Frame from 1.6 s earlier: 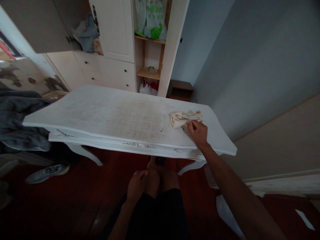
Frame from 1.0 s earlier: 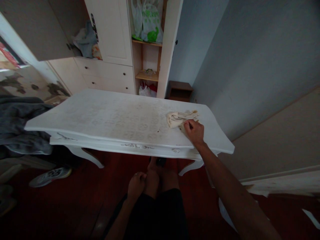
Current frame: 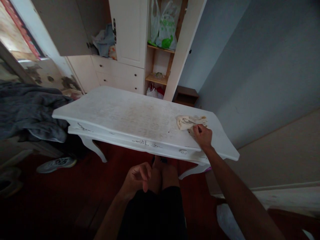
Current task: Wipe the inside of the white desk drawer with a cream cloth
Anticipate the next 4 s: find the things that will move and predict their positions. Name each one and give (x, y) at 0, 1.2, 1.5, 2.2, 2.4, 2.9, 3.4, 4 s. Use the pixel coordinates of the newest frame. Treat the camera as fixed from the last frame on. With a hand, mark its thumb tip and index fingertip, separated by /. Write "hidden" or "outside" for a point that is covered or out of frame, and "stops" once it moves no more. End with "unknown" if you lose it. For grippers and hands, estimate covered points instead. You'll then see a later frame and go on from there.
left hand: (151, 185)/(143, 182) (119, 164)/(123, 176) (132, 172)/(128, 175) (136, 163)/(138, 159) (136, 161)/(138, 158) (140, 152)/(138, 147) (143, 125)/(141, 126) (154, 123)/(154, 124)
right hand: (196, 126)/(194, 131) (196, 126)/(195, 130) (197, 126)/(195, 130) (196, 126)/(195, 131) (196, 126)/(195, 131) (197, 126)/(195, 132) (206, 136)/(201, 137) (187, 150)/(182, 154)

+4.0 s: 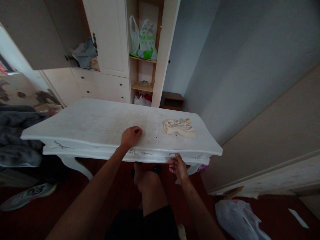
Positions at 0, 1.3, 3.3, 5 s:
white desk drawer: (173, 156) (175, 174) hidden (175, 195)
right hand: (176, 153)/(172, 159) (181, 193)/(177, 202) unknown

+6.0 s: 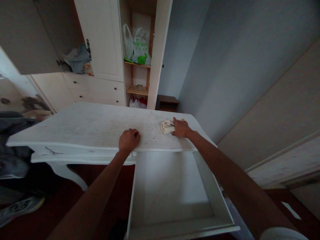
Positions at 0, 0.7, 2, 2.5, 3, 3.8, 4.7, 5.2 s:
cream cloth: (171, 127) (188, 170) (159, 167) (148, 163) (148, 209) (170, 209) (195, 205) (193, 187)
right hand: (173, 133)/(173, 119) (188, 168)/(186, 165) (159, 164)/(166, 152) (148, 167)/(143, 154) (154, 208)/(141, 213) (175, 208)/(161, 213) (201, 213)/(194, 197) unknown

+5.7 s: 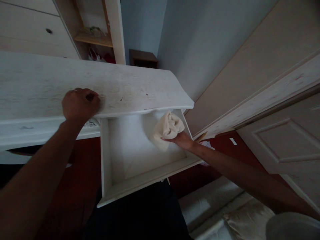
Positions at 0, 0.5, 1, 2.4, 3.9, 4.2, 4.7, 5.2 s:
cream cloth: (167, 129) (168, 149) (166, 144) (100, 139) (178, 151) (163, 132) (170, 131) (182, 156)
right hand: (162, 139)/(160, 129) (180, 152)/(176, 146) (163, 148)/(161, 141) (111, 148)/(90, 138) (189, 151)/(172, 142) (166, 131)/(162, 120) (168, 121)/(166, 113) (174, 140)/(166, 137)

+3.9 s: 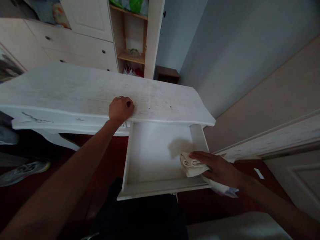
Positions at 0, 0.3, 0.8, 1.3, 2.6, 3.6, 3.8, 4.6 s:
cream cloth: (194, 166) (180, 143) (186, 144) (198, 173) (146, 157) (170, 186) (133, 193) (205, 174)
right hand: (206, 169)/(189, 155) (183, 143)/(181, 131) (186, 134)/(185, 125) (190, 153)/(182, 149) (144, 156)/(134, 148) (176, 184)/(161, 181) (145, 189)/(124, 192) (214, 176)/(202, 166)

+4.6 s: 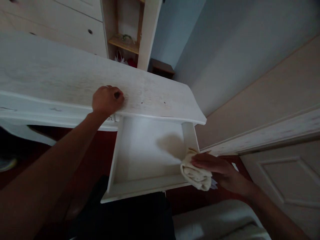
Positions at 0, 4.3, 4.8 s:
cream cloth: (195, 173) (203, 146) (194, 139)
right hand: (204, 174)/(194, 165) (205, 146)/(204, 139) (194, 144)/(195, 136)

